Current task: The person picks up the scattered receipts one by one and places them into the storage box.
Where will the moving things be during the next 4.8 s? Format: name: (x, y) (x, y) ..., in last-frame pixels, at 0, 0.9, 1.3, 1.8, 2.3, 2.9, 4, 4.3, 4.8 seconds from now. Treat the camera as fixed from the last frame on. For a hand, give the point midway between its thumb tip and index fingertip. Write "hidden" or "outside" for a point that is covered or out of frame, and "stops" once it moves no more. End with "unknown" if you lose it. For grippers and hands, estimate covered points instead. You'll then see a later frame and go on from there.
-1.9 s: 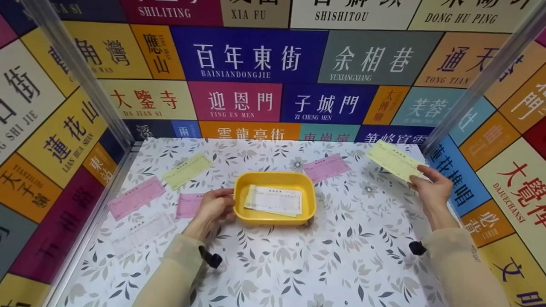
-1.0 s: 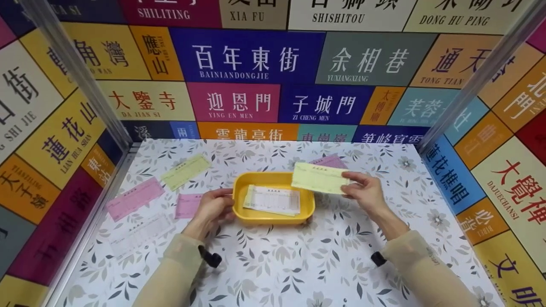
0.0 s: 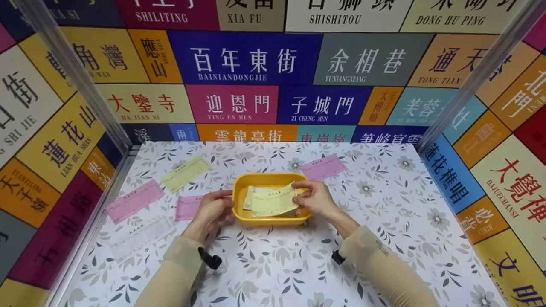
pink receipt: (323, 168) (323, 168) (323, 168) (323, 166) (322, 167) (321, 168) (329, 165) (329, 165) (312, 172)
right hand: (298, 189) (336, 165) (352, 156) (345, 159) (340, 157) (340, 160) (352, 161) (351, 164) (337, 171)

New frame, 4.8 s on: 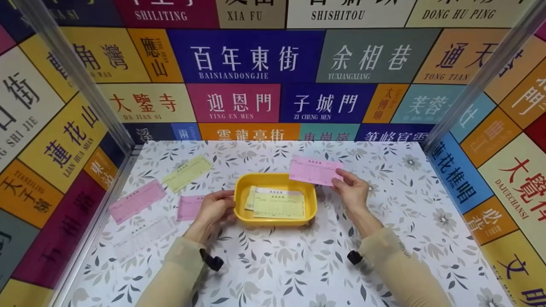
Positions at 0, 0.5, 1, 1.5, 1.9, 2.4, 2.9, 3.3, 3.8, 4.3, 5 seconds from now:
pink receipt: (315, 171) (292, 184) (265, 205) stops
left hand: (242, 194) (242, 194) (243, 194) (242, 193) (242, 194) (240, 193) (208, 189) (191, 192) (184, 200) (187, 201) (189, 196)
right hand: (340, 171) (317, 181) (305, 190) (317, 183) stops

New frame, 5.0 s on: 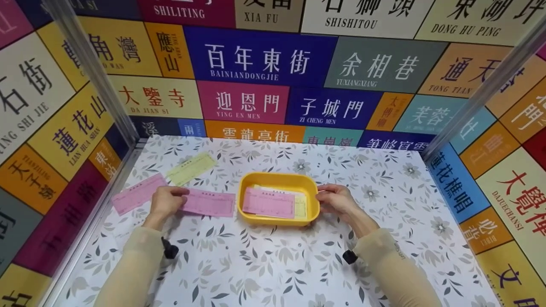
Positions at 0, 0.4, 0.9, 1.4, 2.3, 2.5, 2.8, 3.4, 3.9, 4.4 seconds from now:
pink receipt: (208, 203) (208, 193) (213, 180) (231, 177) (269, 194) (268, 197) (273, 200) (278, 206) stops
left hand: (193, 191) (191, 183) (199, 173) (214, 168) (255, 181) (255, 183) (260, 184) (238, 184) (223, 191) (184, 193)

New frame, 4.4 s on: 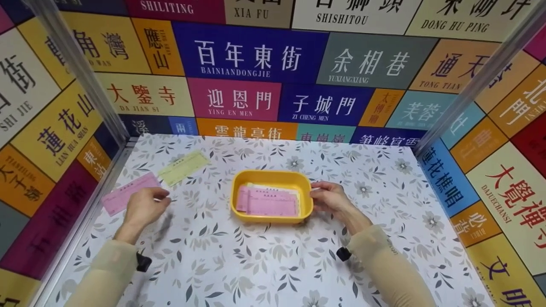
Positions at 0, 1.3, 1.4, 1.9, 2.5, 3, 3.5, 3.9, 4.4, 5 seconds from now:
pink receipt: (130, 193) (131, 194) (131, 194) (130, 194) (126, 194) (126, 192) (123, 179) (138, 171) (157, 166) (189, 165)
left hand: (176, 192) (105, 202) (106, 203) (108, 202) (106, 198) (107, 195) (104, 183) (121, 173) (141, 168) (173, 165)

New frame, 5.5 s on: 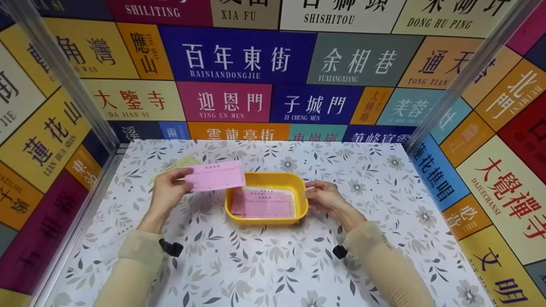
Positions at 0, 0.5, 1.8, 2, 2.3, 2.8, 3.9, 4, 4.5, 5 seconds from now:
pink receipt: (215, 176) (246, 185) (264, 201) stops
left hand: (198, 173) (229, 179) (245, 182) (238, 181) (228, 181) (212, 178) (172, 175) (170, 174) (162, 174) (166, 176)

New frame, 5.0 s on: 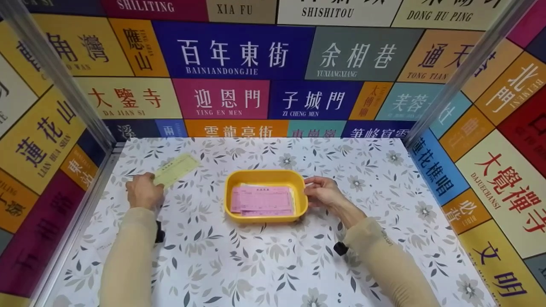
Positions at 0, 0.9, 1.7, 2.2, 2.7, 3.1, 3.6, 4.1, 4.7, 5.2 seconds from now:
yellow receipt: (175, 171) (173, 172) (174, 168) (188, 160) (217, 162) (240, 173) (260, 186) (268, 200) (273, 203) (273, 203)
left hand: (164, 175) (159, 176) (160, 171) (174, 164) (201, 165) (223, 173) (245, 181) (252, 186) (245, 184) (220, 180)

